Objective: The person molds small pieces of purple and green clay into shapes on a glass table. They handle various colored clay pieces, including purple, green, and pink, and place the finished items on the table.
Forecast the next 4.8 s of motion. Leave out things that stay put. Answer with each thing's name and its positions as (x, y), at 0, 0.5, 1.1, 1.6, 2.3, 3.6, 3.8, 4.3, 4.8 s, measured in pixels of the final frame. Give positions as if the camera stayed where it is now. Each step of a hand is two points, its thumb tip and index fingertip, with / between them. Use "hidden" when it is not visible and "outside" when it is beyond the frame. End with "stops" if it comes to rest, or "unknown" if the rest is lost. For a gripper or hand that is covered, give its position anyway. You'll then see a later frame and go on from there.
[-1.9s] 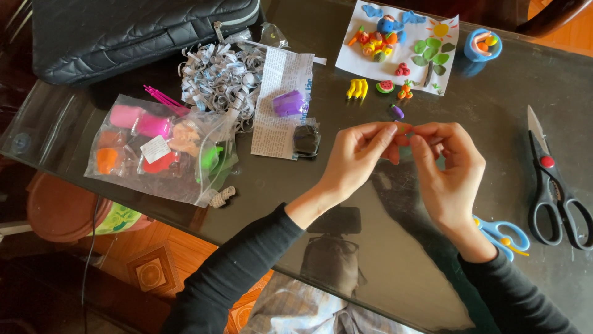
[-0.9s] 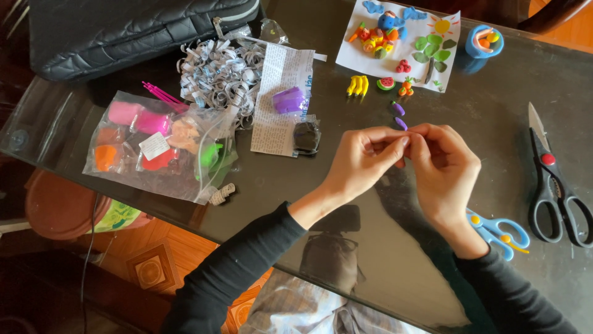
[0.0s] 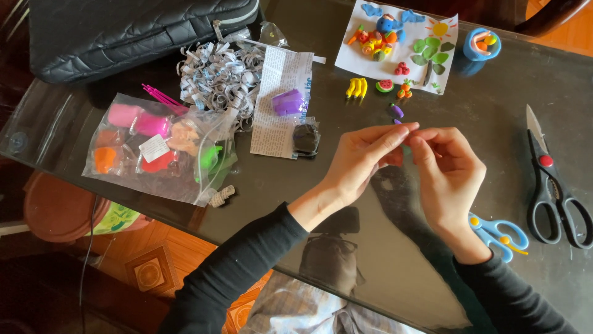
small purple clay eggplant: (397, 122) (397, 122) (397, 122) (409, 130) (419, 117) (427, 130) (428, 131) (424, 136) (423, 137)
left hand: (405, 130)/(411, 125) (409, 141)/(419, 132) (391, 129)/(393, 120) (398, 128)/(399, 124) (420, 119)/(417, 117) (423, 138)/(430, 129) (423, 138)/(430, 129) (420, 131)/(425, 137) (419, 129)/(424, 133)
right hand: (415, 135)/(417, 135) (421, 136)/(418, 142) (415, 135)/(413, 135) (419, 138)/(414, 137) (423, 131)/(420, 131) (436, 131)/(438, 137) (437, 131)/(438, 137) (434, 128)/(438, 134) (427, 128)/(430, 122)

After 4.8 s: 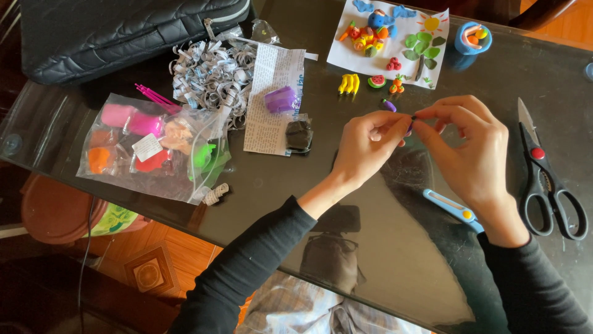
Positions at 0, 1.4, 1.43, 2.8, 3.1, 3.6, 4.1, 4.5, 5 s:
small purple clay eggplant: (410, 129) (413, 133) (413, 133) (401, 113) (387, 114) stops
left hand: (408, 122)/(414, 127) (413, 123)/(415, 138) (413, 123)/(415, 137) (354, 96)/(358, 88) (348, 96)/(354, 89) (349, 99)/(356, 93) (346, 103)/(355, 94) stops
right hand: (416, 121)/(419, 115) (423, 123)/(423, 123) (424, 121)/(422, 124) (405, 122)/(405, 126) (389, 119)/(393, 129) (393, 116)/(395, 127) (396, 105)/(397, 101) (393, 106)/(397, 100) (394, 106)/(388, 101)

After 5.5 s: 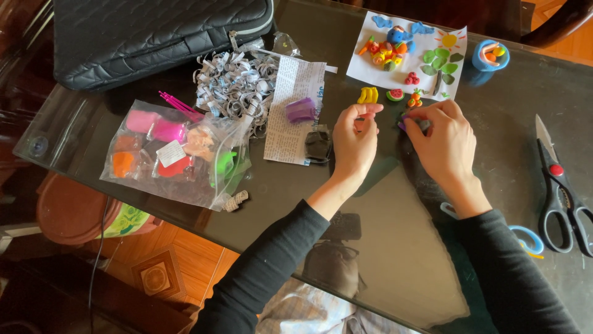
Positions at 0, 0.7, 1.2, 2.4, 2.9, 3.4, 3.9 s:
small purple clay eggplant: hidden (397, 118) (396, 117) hidden (410, 120) stops
left hand: (369, 118)/(380, 110) (394, 118)/(390, 115) (395, 114)/(390, 113) (376, 105)/(374, 105) stops
right hand: (409, 121)/(412, 117) (402, 119)/(406, 113) (399, 118)/(404, 111) (419, 119)/(421, 119) (416, 120)/(420, 118) (403, 132)/(407, 128) (402, 129)/(412, 125)

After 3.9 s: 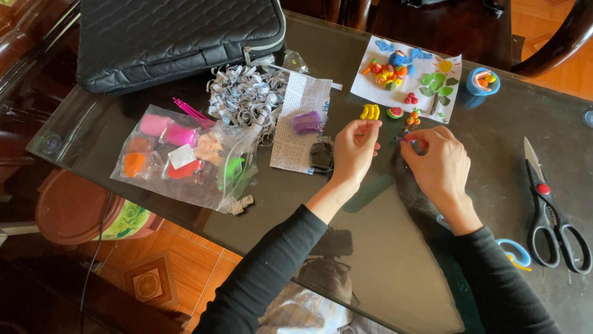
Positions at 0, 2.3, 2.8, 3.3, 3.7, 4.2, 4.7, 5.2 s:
purple clay packet: (307, 122) (307, 122) (323, 117) (371, 158) (381, 167) (385, 173) (392, 169) (395, 160)
left hand: (377, 125)/(379, 125) (269, 157)/(274, 147) (321, 131)/(323, 105) (381, 176)/(379, 132) (394, 191)/(392, 145) (399, 198)/(393, 155) (396, 192)/(399, 179) (381, 187)/(388, 185)
right hand: (402, 145)/(411, 141) (438, 161)/(433, 161) (352, 170)/(351, 160) (393, 165)/(394, 157) (442, 171)/(427, 164) (421, 180)/(415, 180) (414, 184)/(405, 178) (409, 181)/(401, 160)

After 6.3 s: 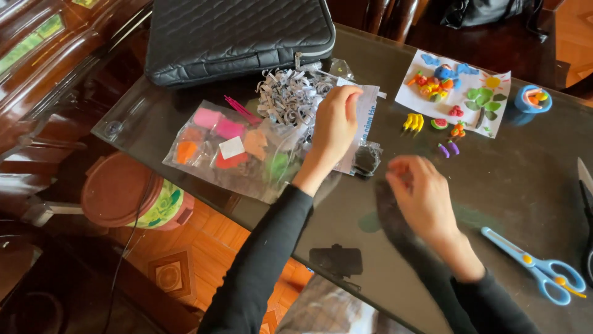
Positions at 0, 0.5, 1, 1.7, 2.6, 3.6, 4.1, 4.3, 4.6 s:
purple clay packet: (351, 180) (320, 160) stops
black clay packet: (367, 159) (385, 149) (387, 137) (338, 139) (346, 140) stops
peach clay packet: (256, 144) (256, 144) (256, 144) (256, 144) hidden (435, 187) (424, 191) (417, 210) (402, 212)
left hand: (355, 95)/(361, 93) (386, 144)/(383, 127) (376, 136)/(378, 124) (295, 174)/(298, 168) (264, 133)/(265, 137) (434, 185)/(437, 164) (421, 185)/(422, 167) (410, 206)/(413, 189) (387, 207)/(397, 187)
right hand: (389, 177)/(394, 168) (407, 131)/(403, 126) (389, 133)/(390, 135) (340, 139)/(339, 136) (276, 152)/(271, 151) (471, 194)/(482, 173) (446, 204)/(456, 181) (439, 202)/(434, 191) (431, 206)/(424, 196)

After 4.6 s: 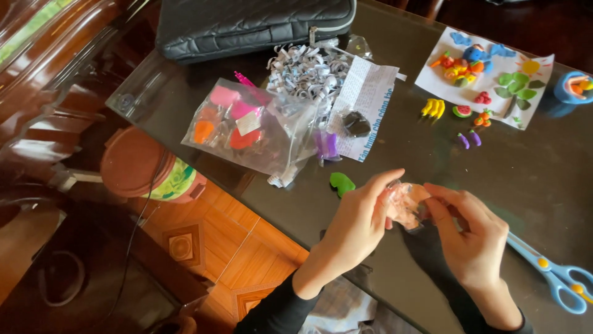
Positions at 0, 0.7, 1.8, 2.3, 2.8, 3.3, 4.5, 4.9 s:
black clay packet: (356, 123) (356, 123) (356, 123) (356, 123) (356, 123) (356, 123) (317, 149) (364, 155)
peach clay packet: (406, 204) (430, 213) (413, 208) (343, 147) (251, 99) (243, 102) (243, 102) hidden
clear zip bag of colored clay: (253, 127) (253, 127) (253, 127) (253, 127) (242, 121) (241, 123) (244, 127) (245, 131)
left hand: (389, 197)/(402, 177) (409, 187)/(411, 188) (420, 211)/(411, 212) (302, 146)/(275, 125) (265, 118)/(265, 121) (260, 118)/(261, 114) (277, 128)/(273, 116) (278, 103)/(268, 95)
right hand: (438, 200)/(431, 189) (464, 202)/(450, 210) (412, 223)/(436, 200) (339, 158)/(352, 135) (282, 129)/(283, 123) (281, 145)/(285, 143) (317, 157)/(312, 137) (375, 169)/(366, 147)

